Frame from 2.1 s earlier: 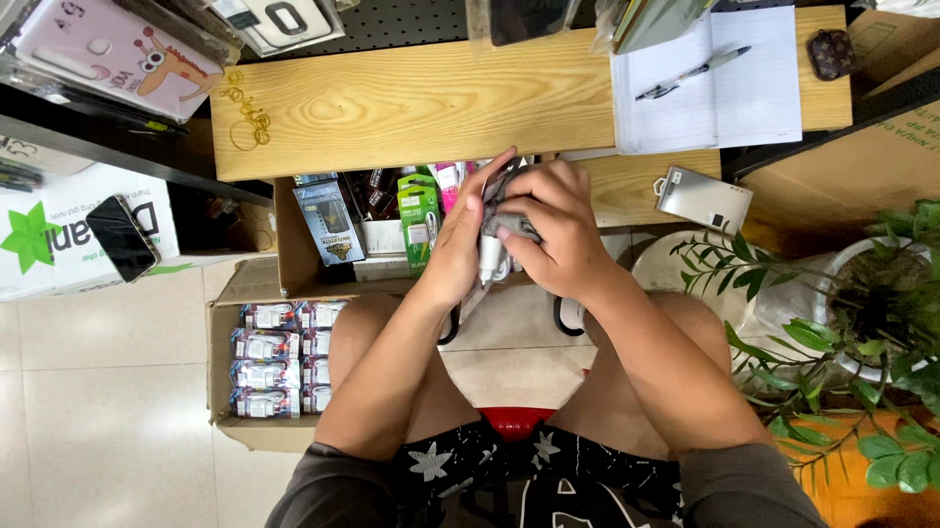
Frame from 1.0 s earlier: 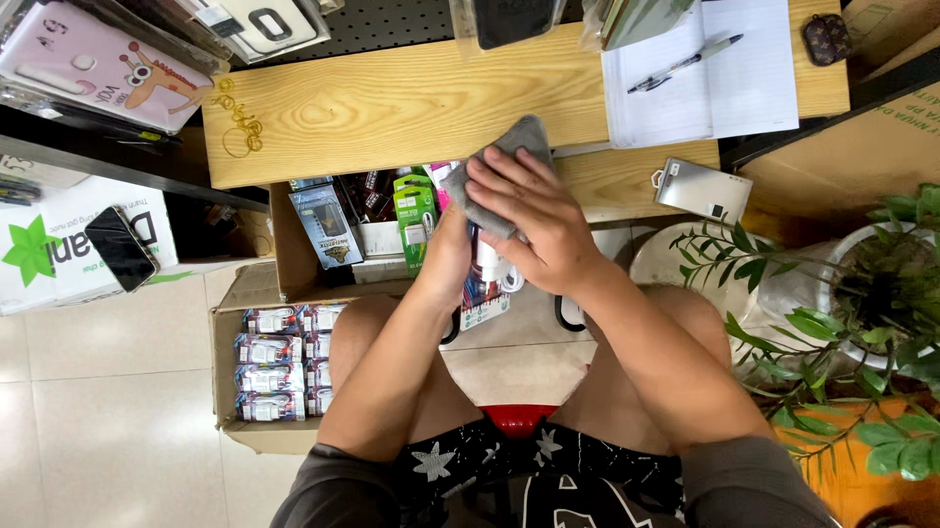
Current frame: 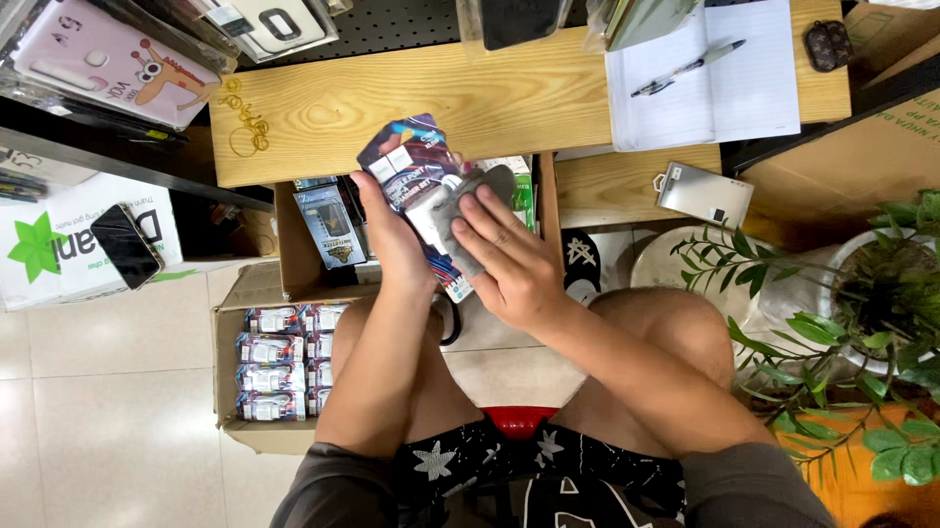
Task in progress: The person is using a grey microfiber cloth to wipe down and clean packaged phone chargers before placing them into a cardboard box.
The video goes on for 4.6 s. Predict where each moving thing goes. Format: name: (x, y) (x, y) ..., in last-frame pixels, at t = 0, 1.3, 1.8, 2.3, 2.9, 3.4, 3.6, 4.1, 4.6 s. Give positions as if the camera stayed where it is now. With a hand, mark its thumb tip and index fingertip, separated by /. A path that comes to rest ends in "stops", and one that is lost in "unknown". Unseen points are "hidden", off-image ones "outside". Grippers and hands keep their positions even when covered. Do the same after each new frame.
white charger in purple blister pack: (433, 205) (403, 184) (421, 160) (491, 193) (399, 161) (376, 157) (375, 159) (396, 156) (448, 166)
grey microfiber cloth: (477, 213) (470, 222) (482, 208) (518, 166) (448, 235) (452, 224) (447, 241) (471, 234) (559, 189)
left hand: (354, 164)/(411, 131) (319, 156)/(366, 152) (385, 158)/(443, 130) (456, 170)/(507, 170) (361, 171)/(415, 139) (340, 170)/(383, 132) (339, 170)/(385, 127) (355, 168)/(407, 122) (402, 157)/(468, 153)
right hand: (454, 259)/(448, 226) (474, 234)/(465, 212) (488, 223)/(481, 202) (483, 223)/(475, 174) (424, 286)/(414, 250) (430, 275)/(419, 244) (443, 259)/(431, 234) (448, 268)/(431, 244) (591, 133)/(573, 136)

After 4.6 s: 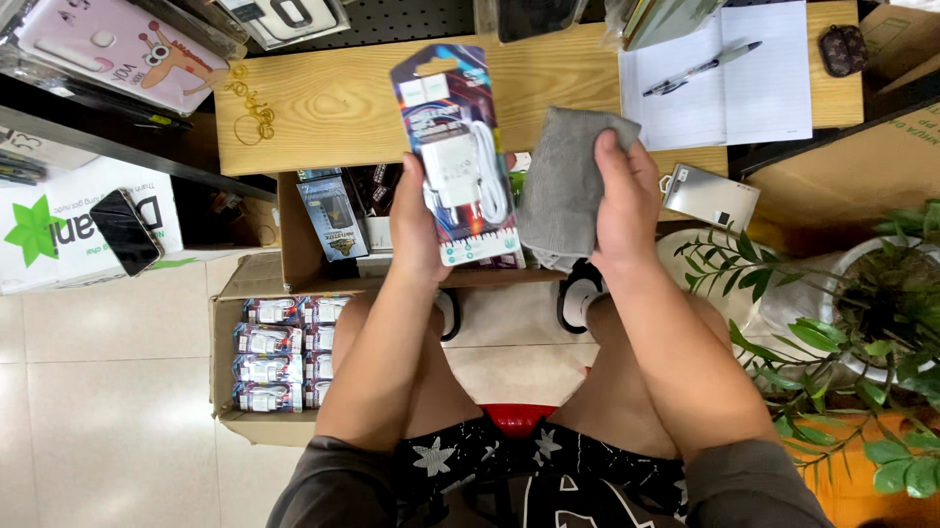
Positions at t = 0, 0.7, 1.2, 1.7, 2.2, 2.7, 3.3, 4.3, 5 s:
white charger in purple blister pack: (458, 158) (417, 140) (458, 152) (456, 152) (426, 153) (463, 155) (435, 162) (388, 156) (512, 192)
grey microfiber cloth: (570, 185) (501, 230) (571, 163) (484, 189) (471, 221) (523, 204) (481, 249) (479, 210) (608, 121)
left hand: (412, 148)/(479, 146) (371, 140)/(414, 135) (418, 154)/(449, 113) (434, 175)/(433, 129) (406, 164)/(381, 108) (493, 185)/(445, 112) (419, 160)/(379, 113) (349, 164)/(388, 116) (471, 173)/(498, 141)
right hand: (605, 129)/(586, 132) (489, 220)/(496, 213) (606, 153)/(591, 172) (459, 245)/(450, 208) (474, 246)/(453, 232) (545, 180)/(550, 153) (476, 232)/(471, 217) (480, 235)/(449, 219) (622, 132)/(635, 101)

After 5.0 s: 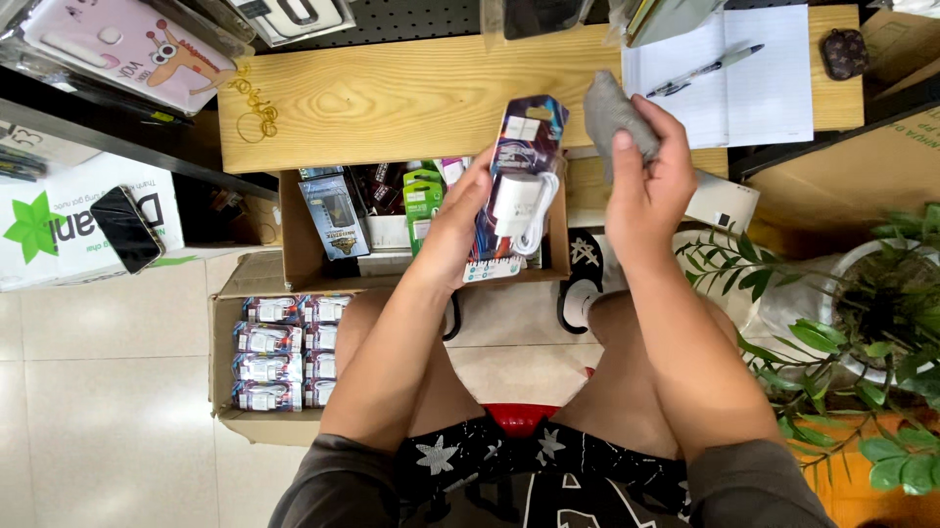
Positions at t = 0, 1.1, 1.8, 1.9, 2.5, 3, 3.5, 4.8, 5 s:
white charger in purple blister pack: (517, 191) (515, 225) (516, 232) (518, 216) (496, 165) (464, 171) (457, 166) (465, 175) (430, 155)
grey microfiber cloth: (614, 120) (578, 158) (607, 151) (610, 153) (539, 245) (562, 178) (563, 170) (489, 241) (474, 268)
left hand: (477, 171)/(503, 140) (505, 189)/(541, 179) (502, 198)/(526, 182) (490, 185)/(536, 178) (521, 179)/(459, 129) (456, 220)/(485, 137) (448, 188)/(478, 133) (412, 156)/(421, 108) (375, 148)/(381, 96)
right hand: (628, 132)/(641, 101) (554, 172)/(585, 120) (601, 121)/(628, 99) (619, 107)/(633, 99) (510, 187)/(508, 184) (591, 133)/(580, 127) (575, 156)/(582, 143) (480, 278)/(447, 267) (478, 294)/(442, 295)

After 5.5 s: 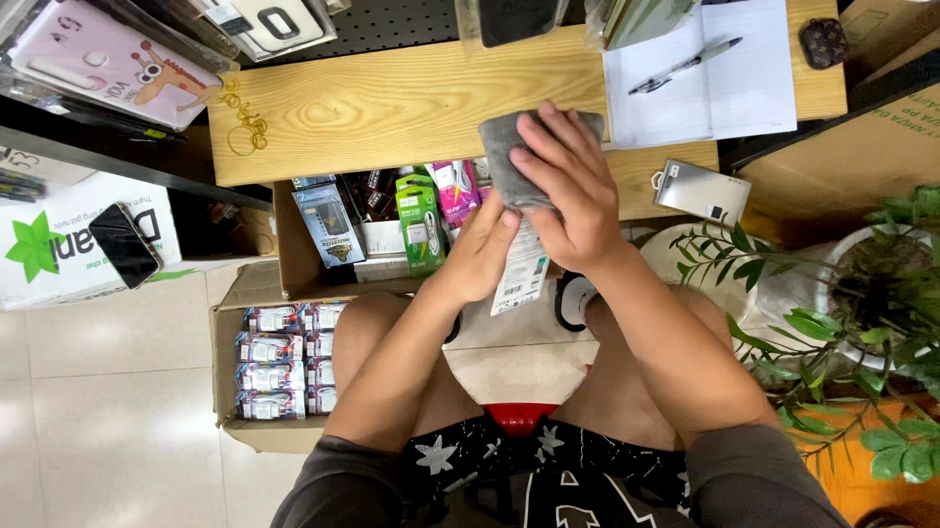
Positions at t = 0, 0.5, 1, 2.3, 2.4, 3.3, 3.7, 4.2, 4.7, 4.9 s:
white charger in purple blister pack: (527, 235) (519, 235) (454, 183) (478, 187) (481, 188) (496, 207) (425, 184) (488, 225) (509, 236) (490, 212)
grey microfiber cloth: (532, 155) (531, 168) (465, 240) (464, 266) (464, 267) (598, 136) (452, 256) (492, 191) (549, 145) (573, 141)
left hand: (511, 211)/(529, 160) (489, 204)/(503, 164) (397, 168)/(408, 125) (437, 152)/(482, 164) (448, 145)/(489, 166) (460, 172)/(514, 184) (386, 152)/(421, 148) (468, 173)/(502, 179) (490, 208)/(516, 216) (458, 180)/(508, 178)
right hand: (519, 196)/(509, 152) (516, 220)/(504, 169) (460, 284)/(429, 261) (449, 267)/(463, 227) (450, 267)/(469, 231) (622, 119)/(632, 124) (430, 303)/(415, 276) (489, 217)/(466, 196) (568, 145)/(549, 128) (605, 133)/(597, 115)

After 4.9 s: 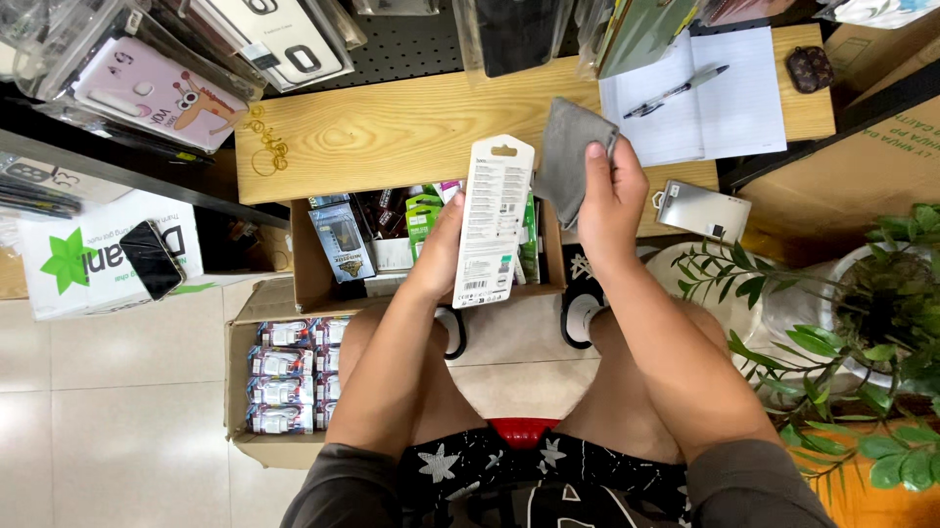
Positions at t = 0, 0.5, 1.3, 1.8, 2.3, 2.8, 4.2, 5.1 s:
white charger in purple blister pack: (492, 223) (456, 191) (394, 177) (477, 210) (500, 238) (490, 193) (504, 193) (398, 162)
grey microfiber cloth: (570, 158) (467, 225) (507, 222) (491, 209) (561, 162) (542, 188) (523, 164) (473, 228)
left hand: (463, 193)/(509, 193) (425, 175)/(463, 170) (366, 161)/(415, 144) (443, 184)/(484, 176) (505, 204)/(509, 195) (500, 194)/(468, 159) (485, 199)/(507, 159) (365, 176)/(409, 135)
right hand: (599, 151)/(592, 134) (457, 272)/(437, 254) (527, 212)/(509, 196) (489, 229)/(464, 213) (583, 146)/(579, 126) (549, 176)/(547, 164) (523, 198)/(516, 159) (453, 253)/(441, 248)

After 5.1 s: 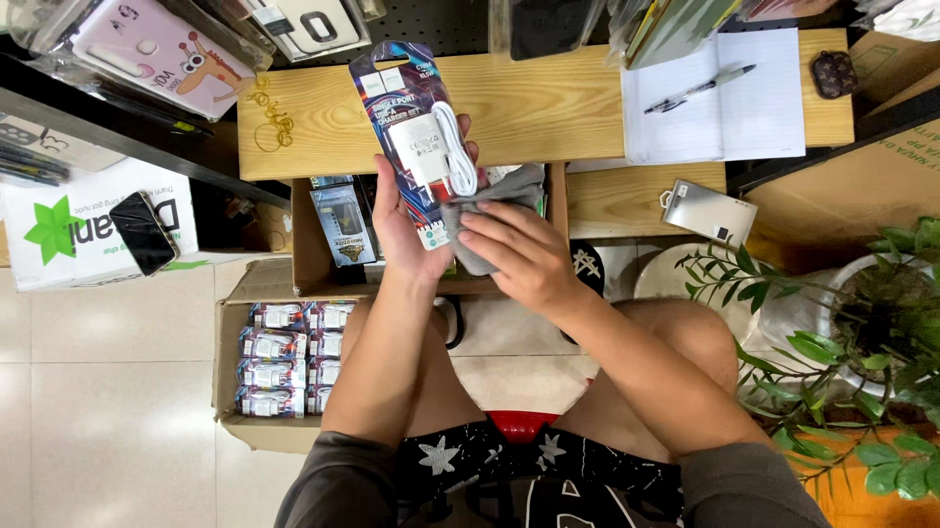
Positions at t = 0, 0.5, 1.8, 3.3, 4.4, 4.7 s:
white charger in purple blister pack: (417, 144) (424, 141) (277, 376) hidden hidden hidden
grey microfiber cloth: (492, 217) (564, 190) (620, 239) (524, 323) (467, 523) (494, 517)
left hand: (382, 156)/(431, 115) (374, 159)/(450, 120) (285, 372)/(259, 384) (499, 390)/(497, 339) (379, 491)/(391, 513) (322, 500)/(343, 514)
right hand: (469, 242)/(458, 236) (592, 157)/(558, 157) (624, 195)/(617, 165) (551, 329)/(541, 288) (623, 505)/(607, 496) (657, 475)/(639, 459)

